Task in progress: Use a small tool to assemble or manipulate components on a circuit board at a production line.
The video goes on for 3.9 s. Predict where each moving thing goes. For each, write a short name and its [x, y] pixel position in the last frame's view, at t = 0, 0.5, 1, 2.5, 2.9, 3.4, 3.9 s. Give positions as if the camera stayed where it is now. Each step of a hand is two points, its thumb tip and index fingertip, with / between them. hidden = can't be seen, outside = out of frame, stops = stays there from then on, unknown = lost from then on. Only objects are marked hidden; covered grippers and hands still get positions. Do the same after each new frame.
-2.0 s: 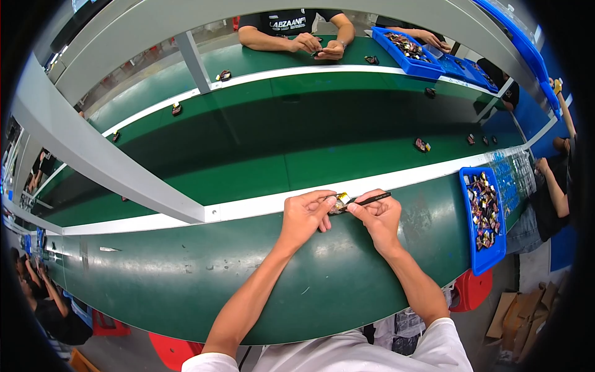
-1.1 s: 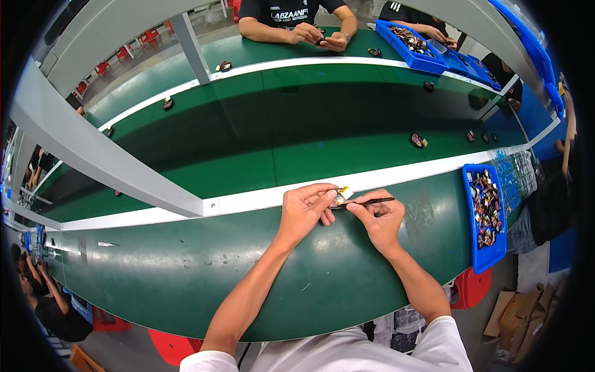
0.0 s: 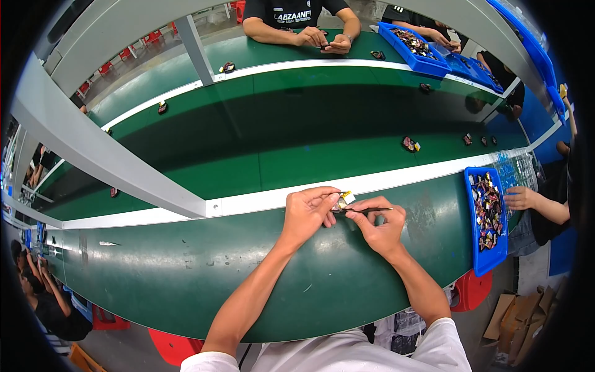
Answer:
black tweezers: [368, 210] [370, 211] [363, 216] [345, 200] [347, 198] [369, 190] [371, 195]
small circuit board module with battery: [343, 202] [345, 200] [339, 201] [235, 151] stops
small circuit board module with battery: [411, 145] [411, 145] [411, 145] [387, 149] [379, 152] [354, 197] [344, 196]
left hand: [336, 196]/[339, 192] [338, 198]/[341, 192] [334, 200]/[336, 192] [367, 138]/[362, 139] [352, 141]/[346, 142] [324, 187]/[322, 185] [334, 194]/[332, 189]
right hand: [350, 211]/[356, 208] [352, 211]/[357, 208] [349, 211]/[352, 212] [336, 200]/[343, 197] [339, 201]/[344, 196] [354, 194]/[361, 191] [355, 200]/[363, 196]

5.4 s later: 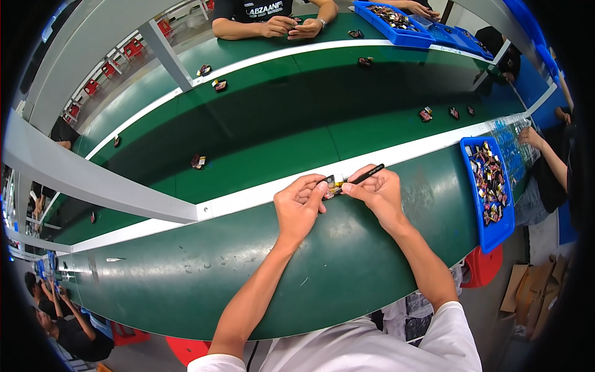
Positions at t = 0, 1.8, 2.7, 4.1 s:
black tweezers: [363, 177] [363, 184] [362, 189] [360, 194]
right hand: [347, 186]/[351, 180] [344, 191]/[350, 185] [342, 194]/[348, 190] [341, 199]/[349, 201]

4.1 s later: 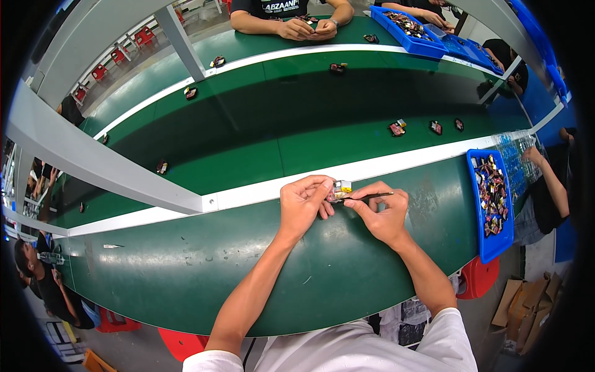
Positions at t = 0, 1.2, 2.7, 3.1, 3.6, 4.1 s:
black tweezers: [368, 196] [357, 195] [358, 177] [361, 182] stops
small circuit board module with battery: [340, 191] [319, 173] [226, 152] stops
small circuit board module with battery: [397, 128] [397, 128] [357, 149] [336, 181] [339, 184] [343, 187]
left hand: [329, 181]/[335, 182] [315, 177]/[313, 167] [335, 141]/[328, 145] [319, 175]/[316, 170] [326, 180]/[326, 173] [330, 183]/[329, 176]
right hand: [349, 200]/[357, 202] [345, 196]/[352, 192] [343, 186]/[350, 180] [347, 188]/[354, 182] stops

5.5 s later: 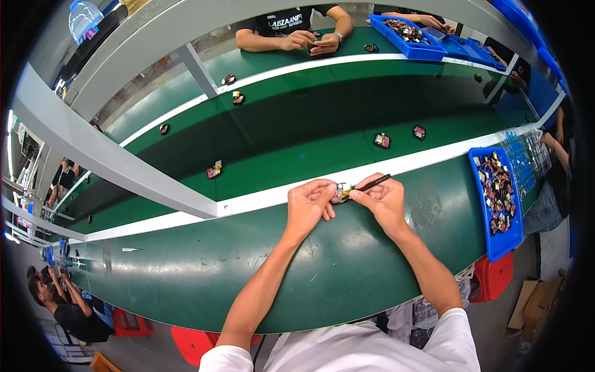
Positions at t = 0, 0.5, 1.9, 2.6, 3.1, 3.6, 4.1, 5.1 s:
black tweezers: [369, 185] [369, 192] [369, 193] [367, 199] [366, 205] [364, 211] [360, 207] [367, 186]
small circuit board module with battery: [341, 193] [341, 194] [338, 193] [339, 193] [341, 194] [342, 193] [341, 194] [294, 158]
left hand: [333, 187]/[336, 186] [333, 187]/[337, 186] [330, 185]/[335, 186] [331, 185]/[336, 186] [335, 187]/[338, 186] [339, 191]/[338, 186] [338, 191]/[336, 186] [285, 156]/[284, 154]
right hand: [353, 192]/[358, 187] [352, 197]/[356, 195] [352, 198]/[358, 196] [348, 203]/[355, 200] [349, 203]/[353, 203] [349, 205]/[349, 207] [348, 204]/[349, 205] [353, 189]/[359, 184]

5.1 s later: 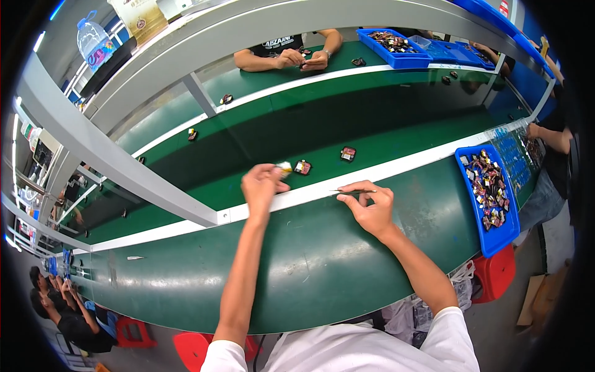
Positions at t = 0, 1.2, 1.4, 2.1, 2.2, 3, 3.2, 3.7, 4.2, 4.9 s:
small circuit board module with battery: [284, 169] [220, 171] stops
left hand: [279, 169]/[278, 168] [332, 200]/[331, 198] [332, 200]/[331, 200] [339, 202]/[336, 196] [338, 202]/[336, 195] [334, 200]/[332, 195] [334, 200]/[332, 197] stops

